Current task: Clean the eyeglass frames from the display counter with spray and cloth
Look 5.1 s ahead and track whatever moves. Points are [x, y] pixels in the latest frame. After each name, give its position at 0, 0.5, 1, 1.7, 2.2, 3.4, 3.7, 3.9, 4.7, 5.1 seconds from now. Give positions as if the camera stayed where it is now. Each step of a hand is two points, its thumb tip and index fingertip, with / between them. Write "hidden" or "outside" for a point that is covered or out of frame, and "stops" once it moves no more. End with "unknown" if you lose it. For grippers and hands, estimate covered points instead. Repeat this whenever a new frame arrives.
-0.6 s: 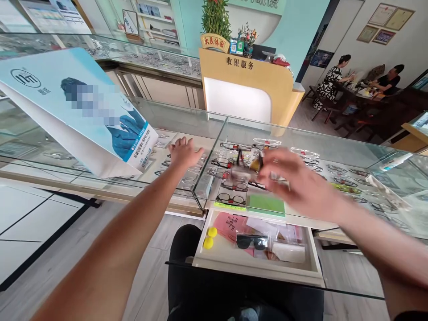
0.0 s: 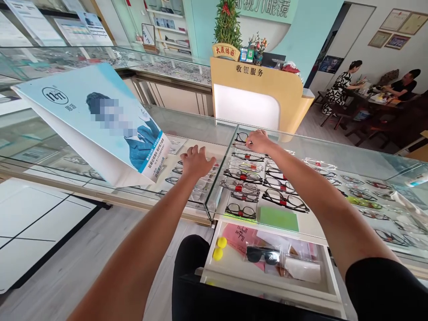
round dark eyeglasses: [241, 210] [241, 210] [241, 210] [241, 210] [241, 210] [243, 206] [244, 204] [243, 206] [264, 267] [202, 160]
left hand: [213, 157]/[203, 148] [213, 157]/[204, 148] [213, 157]/[203, 148] [214, 155]/[205, 148] [251, 229]/[235, 239] unknown
right hand: [247, 146]/[246, 148] [246, 147]/[248, 146] [246, 147]/[248, 145] [268, 259]/[263, 267] [383, 213]/[380, 211] [376, 214]/[374, 213] stops

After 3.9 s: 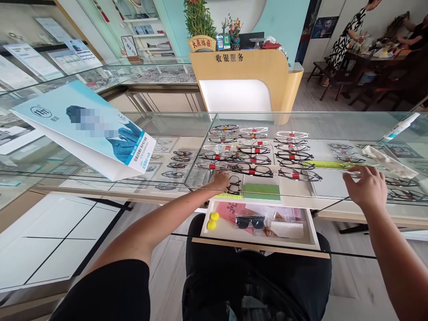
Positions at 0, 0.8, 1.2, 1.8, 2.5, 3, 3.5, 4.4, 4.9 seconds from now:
round dark eyeglasses: [231, 187] [230, 224] [178, 150] [179, 152] stops
left hand: [232, 188]/[230, 184] [217, 232]/[216, 232] [174, 165]/[171, 162] [175, 164]/[177, 162] [175, 159]/[177, 162] [175, 160]/[176, 163] unknown

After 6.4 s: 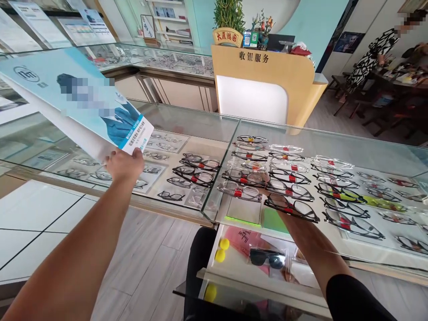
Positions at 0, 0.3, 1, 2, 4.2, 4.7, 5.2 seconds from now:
dark-rimmed eyeglasses: hidden hidden [236, 257] [207, 142] stops
blue advertising stand card: [80, 101] [82, 98] hidden [90, 104] [88, 101] [79, 102] [82, 101]

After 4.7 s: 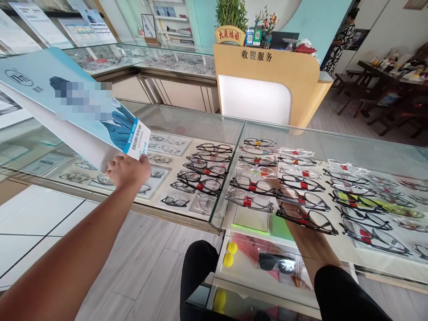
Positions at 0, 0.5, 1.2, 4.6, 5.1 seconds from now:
thin-rimmed eyeglasses: hidden [245, 212] [251, 315] hidden hidden

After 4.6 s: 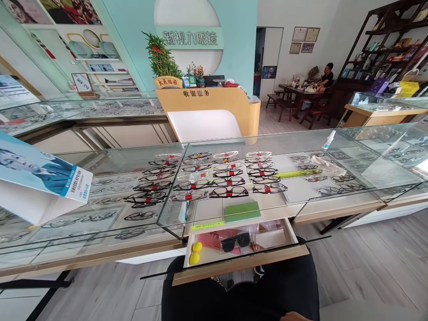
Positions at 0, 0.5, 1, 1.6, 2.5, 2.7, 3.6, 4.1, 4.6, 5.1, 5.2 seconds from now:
white drawer with wooden front: [239, 245] [239, 245] [239, 245] [236, 236] [235, 226] [235, 226] [237, 229] stops
hinged glass cabinet door: [241, 250] [241, 250] [241, 250] [235, 251] [235, 220] [234, 216] [233, 212] stops
off-white cleaning cloth: [328, 166] [328, 166] [328, 166] [328, 166] [323, 163] [318, 163] stops

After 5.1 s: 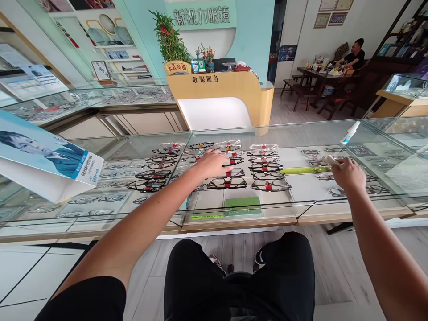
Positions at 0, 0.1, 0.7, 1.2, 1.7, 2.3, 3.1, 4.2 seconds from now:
black eyeglasses with red tag: [270, 186] [270, 186] [270, 186] [270, 186] [270, 186] [270, 184] [270, 175] [276, 179]
left hand: [232, 168]/[229, 168] [233, 172]/[231, 168] [230, 183]/[228, 176] [266, 166]/[264, 164] [265, 162]/[262, 161] [268, 185]/[265, 179] [268, 179]/[266, 177] [268, 157]/[265, 159]

